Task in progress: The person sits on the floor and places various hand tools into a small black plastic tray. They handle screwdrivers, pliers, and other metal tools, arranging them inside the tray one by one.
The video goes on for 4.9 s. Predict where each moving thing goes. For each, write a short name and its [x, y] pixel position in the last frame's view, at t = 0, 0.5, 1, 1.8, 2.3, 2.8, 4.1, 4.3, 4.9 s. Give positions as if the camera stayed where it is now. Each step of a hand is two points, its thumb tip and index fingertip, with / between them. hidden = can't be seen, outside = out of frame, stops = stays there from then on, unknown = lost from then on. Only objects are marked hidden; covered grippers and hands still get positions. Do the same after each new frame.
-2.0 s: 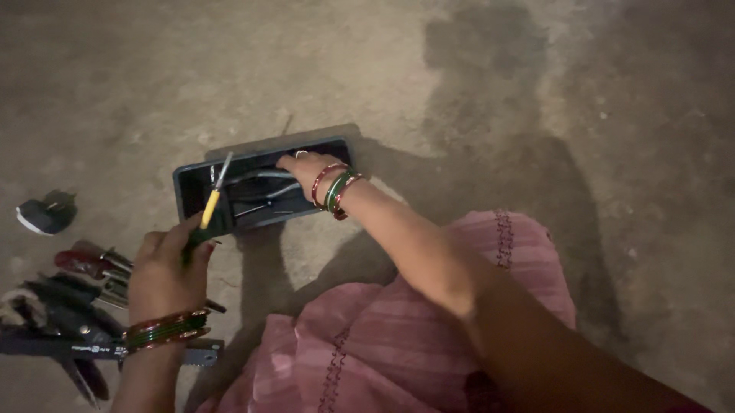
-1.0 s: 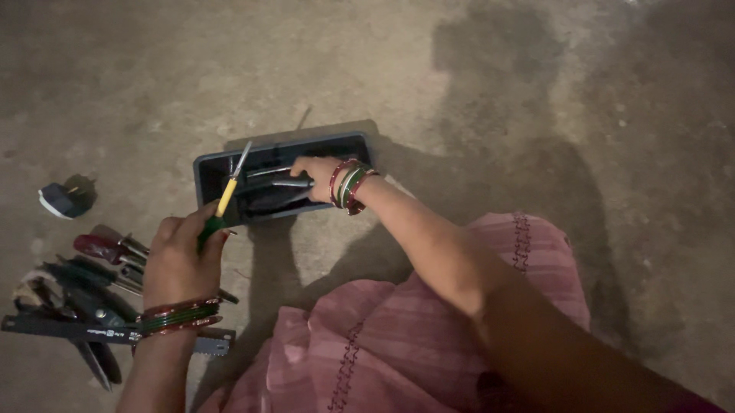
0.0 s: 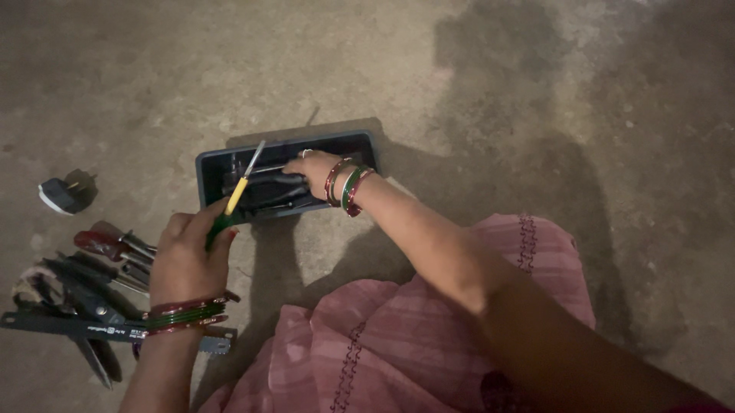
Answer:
small thin tester screwdriver: [271, 208] [271, 208] [271, 208] [271, 208] [271, 208] [271, 208] hidden hidden [262, 178]
right hand: [308, 179]/[280, 168] [312, 181]/[298, 174] [316, 190]/[307, 171] [305, 171]/[305, 168] [292, 158]/[282, 155] [294, 161]/[288, 160] [294, 201]/[290, 196] [299, 200]/[298, 198] [278, 171]/[277, 166]

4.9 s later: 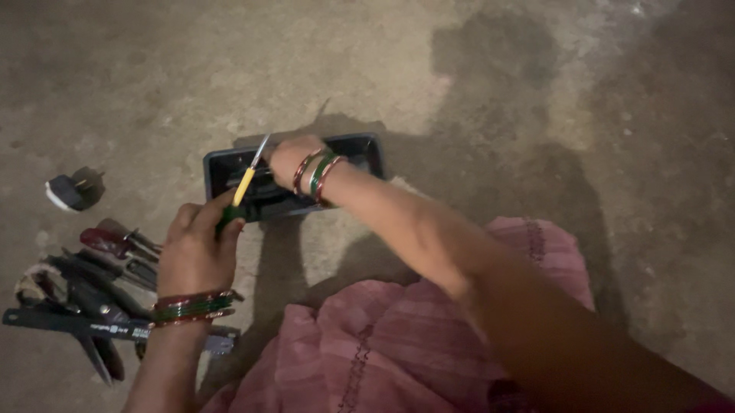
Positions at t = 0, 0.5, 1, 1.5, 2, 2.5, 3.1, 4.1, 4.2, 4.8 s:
green and yellow screwdriver: [237, 203] [235, 203] [232, 202] [230, 180] [233, 173] [291, 175] [294, 204] stops
left hand: [238, 223]/[231, 193] [236, 224]/[230, 192] [232, 224]/[225, 193] [229, 219]/[213, 188] [240, 217]/[227, 183] [228, 216]/[216, 191] [226, 218]/[215, 194] [225, 221]/[215, 197] stops
right hand: [280, 169]/[279, 164] [281, 170]/[274, 166] [256, 179]/[252, 165] [227, 183]/[223, 185] [238, 192]/[225, 179] [310, 178]/[292, 173] [318, 194]/[297, 188] [309, 187]/[298, 172] [309, 188]/[298, 171] [317, 166]/[314, 164]

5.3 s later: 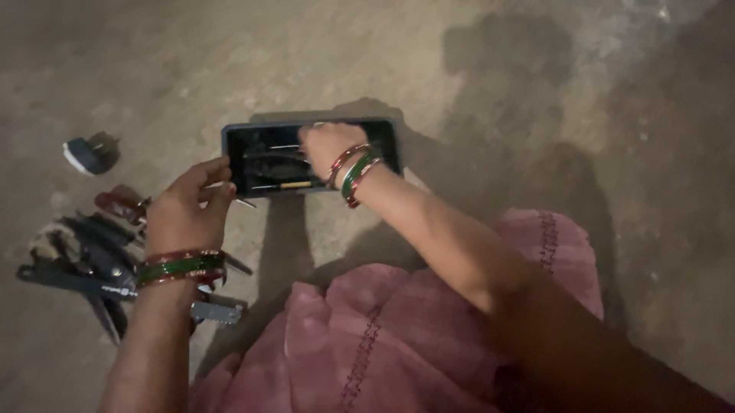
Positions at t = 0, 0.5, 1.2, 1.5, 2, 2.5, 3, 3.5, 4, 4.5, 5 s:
red-handled screwdriver: [140, 215] [140, 215] [140, 215] [138, 235] [191, 175] [327, 128] [342, 124] [335, 120] [328, 129] stops
left hand: [231, 188]/[222, 161] [132, 229]/[128, 202] [150, 241]/[148, 227] [167, 230]/[158, 240] [181, 210]/[180, 187] [289, 144]/[307, 127] [308, 132]/[315, 122] [300, 136]/[299, 122] [315, 137]/[309, 135] [318, 149]/[312, 137] [316, 147]/[307, 139]
right hand: [314, 147]/[313, 147] [207, 242]/[211, 237] [203, 252]/[212, 255] [199, 248]/[203, 245] [223, 197]/[227, 186] [355, 127]/[350, 98] [367, 132]/[362, 123] [358, 120]/[357, 106] [332, 134]/[331, 130] [332, 135]/[331, 133] [333, 138]/[333, 136]

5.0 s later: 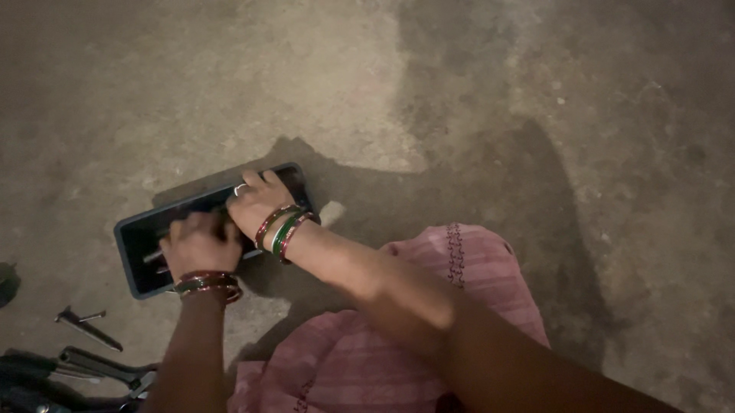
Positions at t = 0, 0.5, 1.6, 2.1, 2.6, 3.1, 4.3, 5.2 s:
red-handled screwdriver: [224, 210] [220, 214] [238, 212] [241, 215] [240, 204] stops
left hand: [230, 224]/[219, 218] [241, 229]/[232, 221] [246, 224]/[214, 183] [245, 232]/[215, 189] [240, 237]/[214, 187] [238, 239]/[213, 188] [235, 242]/[215, 187] [235, 245]/[216, 188]
right hand: [242, 212]/[243, 208] [244, 222]/[247, 210] [239, 221]/[236, 206] [249, 234]/[252, 216] [244, 207]/[243, 197] [242, 200]/[239, 190] [245, 230]/[247, 223] [250, 231]/[252, 230]

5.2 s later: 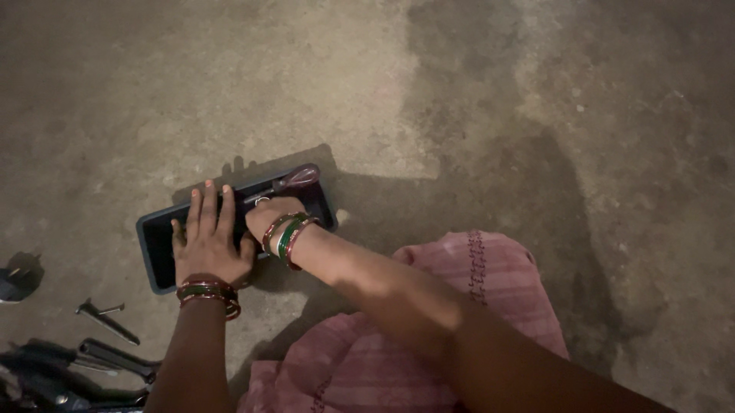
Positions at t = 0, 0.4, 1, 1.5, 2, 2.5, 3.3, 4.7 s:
red-handled screwdriver: [256, 195] [256, 195] [256, 195] [256, 195] [256, 195] [256, 195] [256, 195] [247, 210]
long silver bolt: hidden hidden hidden [245, 208] [255, 196] [238, 223] [246, 233] [234, 226]
left hand: [244, 243]/[225, 185] [244, 242]/[225, 185] [244, 242]/[224, 185] [244, 242]/[223, 185] [229, 227]/[205, 195] [211, 239]/[206, 227] [216, 239]/[212, 225] [215, 238]/[202, 214]
right hand: [259, 228]/[261, 227] [257, 238]/[255, 229] [247, 249]/[259, 236] [249, 249]/[258, 229] [260, 192]/[257, 181] [256, 203]/[248, 195] [271, 219]/[270, 222] [260, 207]/[261, 204]

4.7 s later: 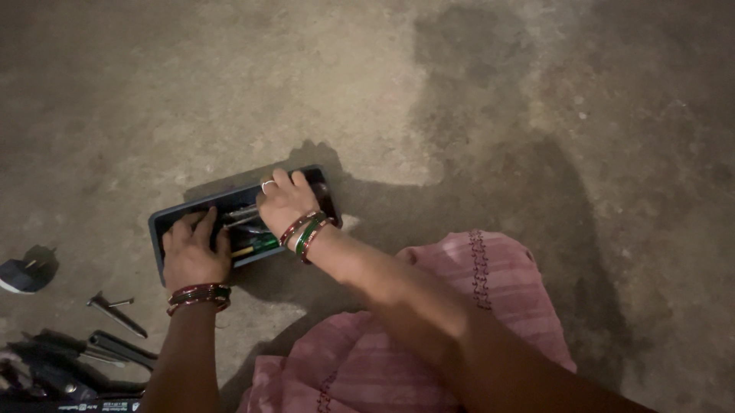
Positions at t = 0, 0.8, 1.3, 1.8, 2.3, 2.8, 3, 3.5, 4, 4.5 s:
long silver bolt: [243, 220] [243, 220] [243, 220] [243, 220] [239, 226] [262, 211] [267, 213] [289, 223] stops
left hand: [224, 231]/[212, 208] [224, 229]/[214, 216] [225, 229]/[214, 219] [227, 231]/[217, 222] [214, 224]/[209, 218] [218, 227]/[209, 213] [220, 231]/[212, 215] [99, 349]/[80, 323] [94, 393]/[102, 383] [116, 385]/[90, 369]
right hand: [268, 204]/[269, 201] [279, 198]/[280, 190] [279, 185]/[277, 177] [270, 234]/[272, 224] [259, 224]/[257, 220] [282, 210]/[282, 211] [283, 204]/[283, 206] [193, 324]/[167, 306] [150, 394]/[128, 387] [126, 385]/[130, 370]

